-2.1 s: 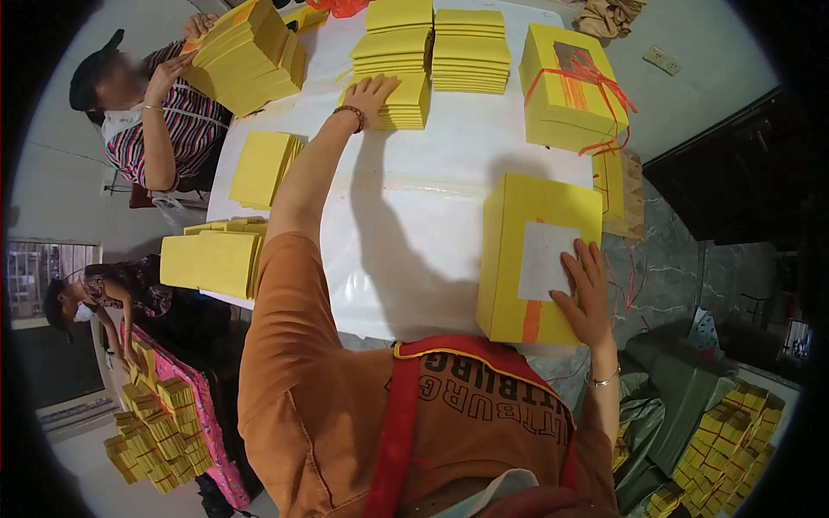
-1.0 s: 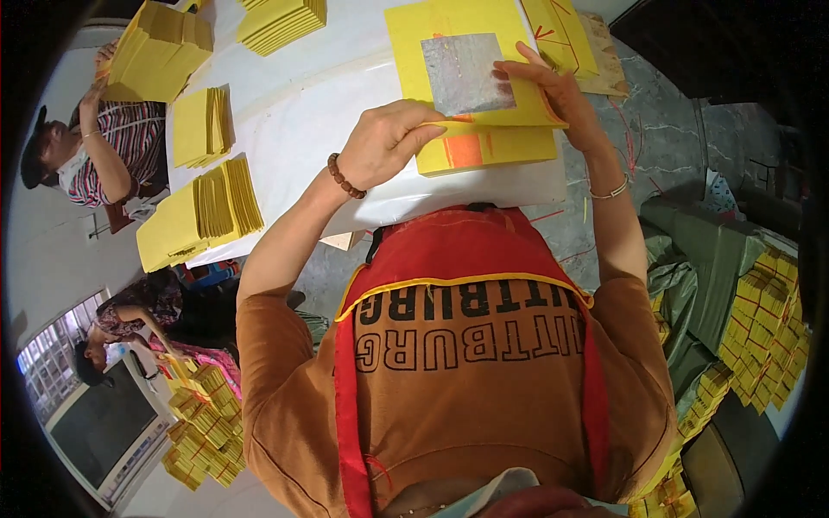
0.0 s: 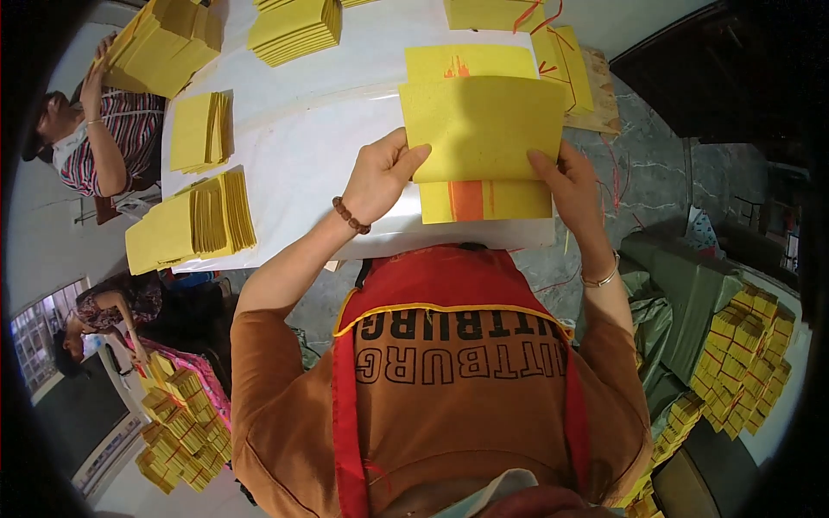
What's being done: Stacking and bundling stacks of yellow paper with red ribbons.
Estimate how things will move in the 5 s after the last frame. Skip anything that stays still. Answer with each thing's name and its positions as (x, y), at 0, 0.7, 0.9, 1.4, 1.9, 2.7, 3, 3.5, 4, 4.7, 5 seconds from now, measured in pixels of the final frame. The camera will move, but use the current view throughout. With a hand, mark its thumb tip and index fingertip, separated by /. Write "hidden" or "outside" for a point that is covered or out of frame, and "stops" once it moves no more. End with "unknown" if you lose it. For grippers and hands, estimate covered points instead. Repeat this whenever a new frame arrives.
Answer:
bunch of yellow paper sheets with silver foil: (482, 127) (476, 132) (478, 131) (478, 138) (484, 123) (297, 18) (300, 26) (297, 25) (285, 27) stops
left hand: (422, 152)/(425, 143) (425, 156)/(429, 124) (454, 171)/(460, 122) (481, 231)/(499, 173) (484, 164)/(497, 134) (281, 37)/(297, 12) (307, 51)/(307, 25) (320, 42)/(314, 21) (335, 39)/(324, 20) (414, 126)/(424, 111) (446, 214)/(458, 183)
right hand: (532, 156)/(529, 138) (530, 151)/(526, 141) (529, 152)/(526, 142) (482, 214)/(504, 158) (592, 143)/(570, 114) (537, 151)/(542, 132) (539, 154)/(541, 133) unknown

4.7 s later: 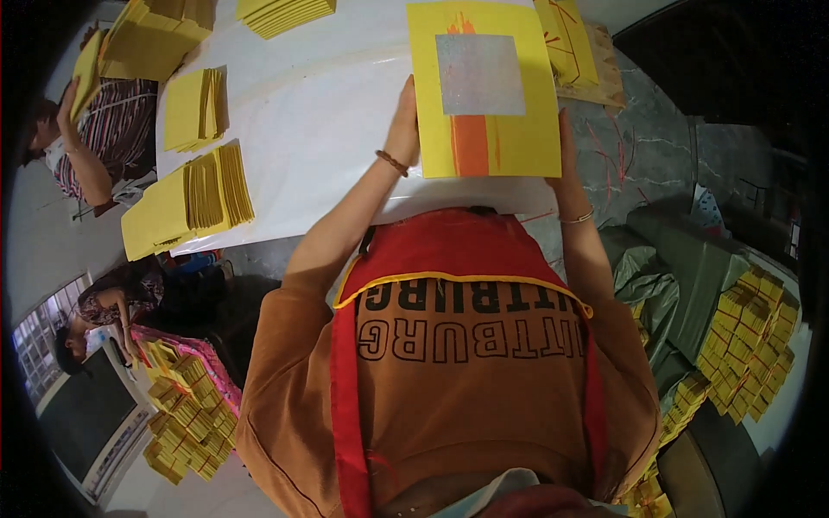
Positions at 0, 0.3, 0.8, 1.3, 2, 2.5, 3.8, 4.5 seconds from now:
left hand: (416, 88)/(426, 74) (452, 173)/(465, 140) (449, 153)/(445, 151) (442, 142)/(437, 143) (439, 130)/(441, 134) (440, 133)/(442, 141) (434, 93)/(439, 92) (466, 99)/(468, 48)
right hand: (547, 118)/(535, 96) (541, 149)/(527, 130) (541, 133)/(527, 129) (573, 142)/(528, 129) (531, 135)/(529, 114) (575, 149)/(533, 105) (529, 105)/(537, 76) (530, 101)/(535, 81)

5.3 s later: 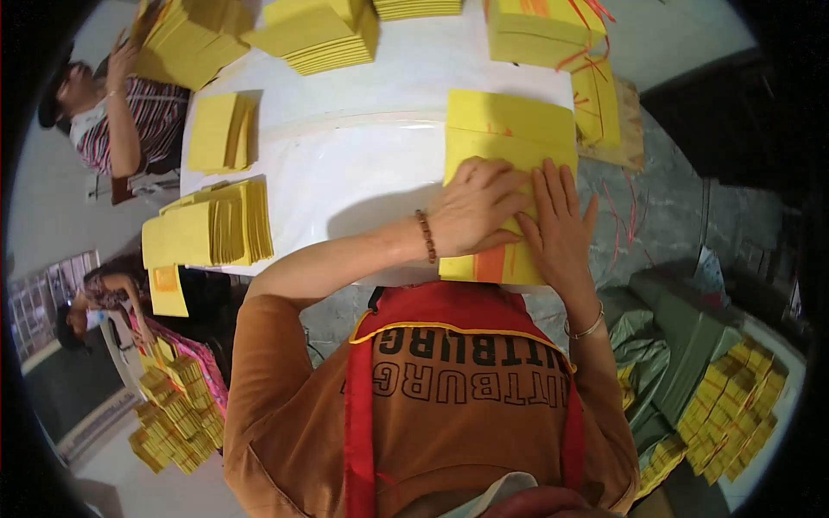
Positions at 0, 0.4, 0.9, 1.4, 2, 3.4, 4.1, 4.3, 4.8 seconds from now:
bunch of yellow paper sheets with silver foil: (311, 26) (311, 26) (311, 26) (311, 26) (318, 42) (343, 33) (336, 30) stops
bunch of yellow paper sheets with silver foil: (508, 179) (510, 178) (510, 174) (359, 166) (369, 172) stops
left hand: (510, 235)/(527, 195) (519, 228)/(533, 192) (523, 210)/(542, 180) (369, 182)/(374, 158) (386, 192)/(381, 166) (327, 41)/(304, 34) (322, 42)/(301, 34) (327, 43)/(309, 31) (329, 44)/(311, 31)
right hand: (520, 216)/(536, 171) (531, 221)/(539, 169) (569, 198)/(561, 161) (563, 153)/(562, 126) (396, 71)/(344, 55) (370, 28)/(390, 20) (355, 33)/(380, 15) (358, 38)/(378, 16) (351, 58)/(349, 37)

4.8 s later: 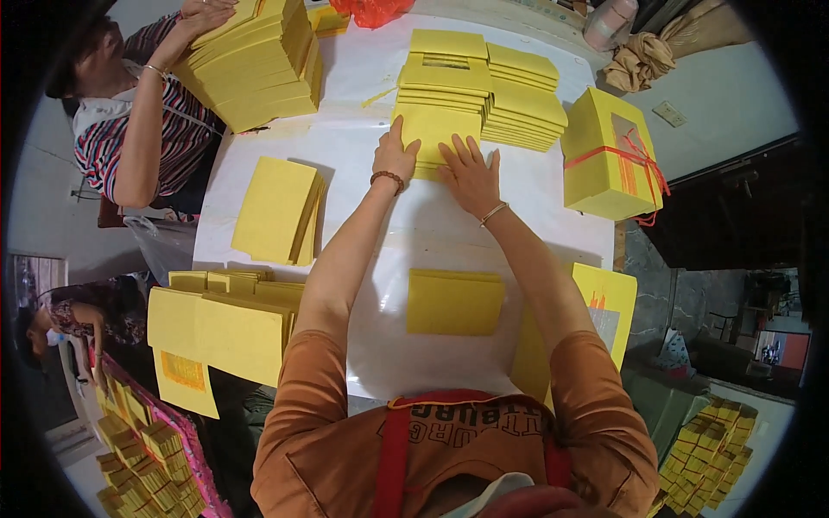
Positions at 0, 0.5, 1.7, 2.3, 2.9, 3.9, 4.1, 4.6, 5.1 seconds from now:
bunch of yellow paper sheets with silver foil: (455, 302) (455, 302) (448, 288) (446, 285) (445, 289) (454, 300) stops
bunch of yellow paper sheets with silver foil: (604, 322) (604, 322) (604, 322) (604, 322) (604, 322) (604, 322) (587, 338) stops
left hand: (418, 142)/(399, 117) (439, 148)/(430, 143) (444, 314)/(468, 294) (456, 310)/(458, 284) (464, 324)/(459, 291) (551, 369)/(558, 350) (551, 397)/(564, 381) (561, 387)/(562, 381) (557, 377)/(551, 373)
right hand: (441, 169)/(443, 144) (476, 173)/(478, 144) (628, 320)/(625, 301) (624, 337)/(607, 318) (619, 341)/(600, 322) (617, 356)/(607, 336) (603, 353)/(600, 341) (617, 350)/(601, 341) (627, 353)/(602, 336)

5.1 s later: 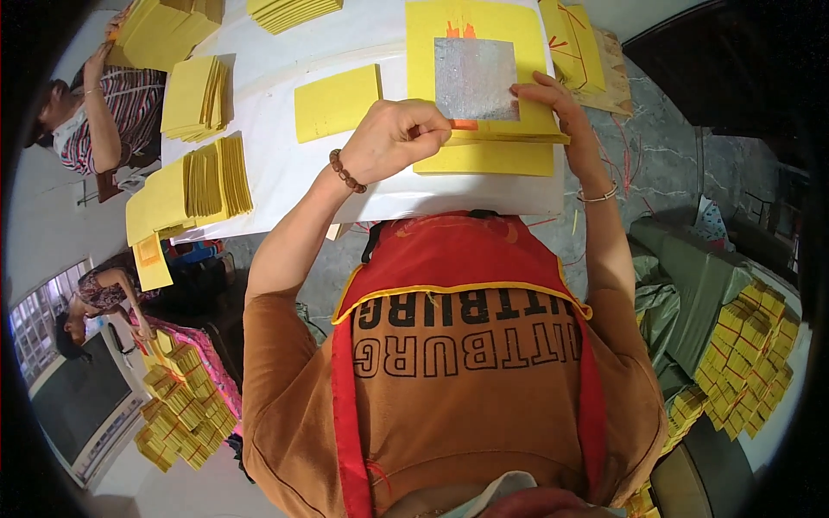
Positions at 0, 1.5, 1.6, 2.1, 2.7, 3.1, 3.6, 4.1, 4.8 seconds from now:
bunch of yellow paper sheets with silver foil: (478, 82) (474, 79) (475, 80) (473, 76) (477, 81) (482, 74) (475, 45) (338, 101) (341, 102)
left hand: (441, 136)/(439, 137) (420, 90)/(416, 90) (421, 89)/(418, 83) (421, 82)/(400, 36) (488, 128)/(492, 77) (488, 127)/(492, 74) (459, 75)/(475, 43) (337, 120)/(345, 91) (360, 126)/(348, 99)
right hand: (562, 103)/(520, 92) (527, 97)/(529, 71) (525, 97)/(526, 71) (524, 89)/(525, 68) (485, 151)/(496, 94) (494, 164)/(485, 112) (593, 89)/(583, 65) (585, 100)/(567, 85) (535, 127)/(532, 103)

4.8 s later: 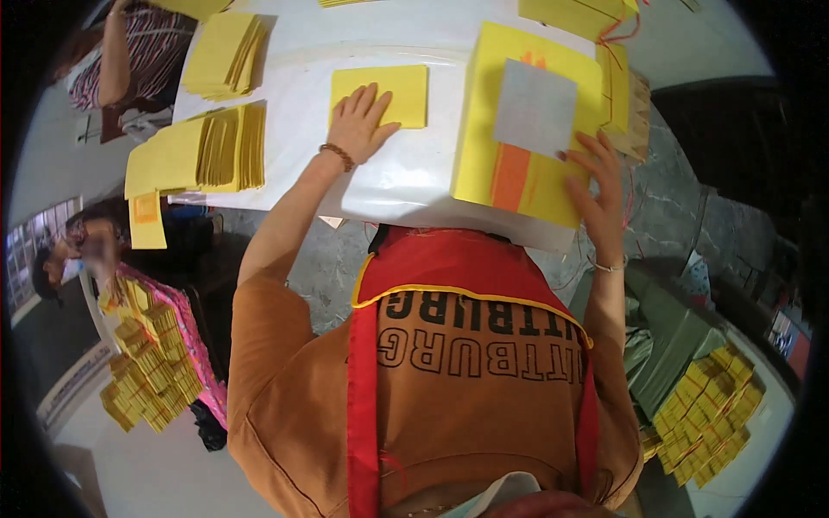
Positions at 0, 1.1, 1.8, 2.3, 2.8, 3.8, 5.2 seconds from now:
bunch of yellow paper sheets with silver foil: (535, 114) (534, 120) (533, 114) (535, 115) (526, 148) (528, 127) (536, 90)
left hand: (393, 125)/(386, 94) (498, 193)/(500, 181) (494, 166)/(489, 169) (474, 190)/(509, 156) (461, 178)/(482, 168) (477, 113)/(465, 61) (475, 111)/(513, 71)
right hand: (571, 177)/(574, 154) (582, 163)/(563, 156) (607, 162)/(566, 155) (566, 182)/(559, 162) (573, 213)/(567, 195) (570, 151)/(579, 125) (615, 157)/(635, 120)

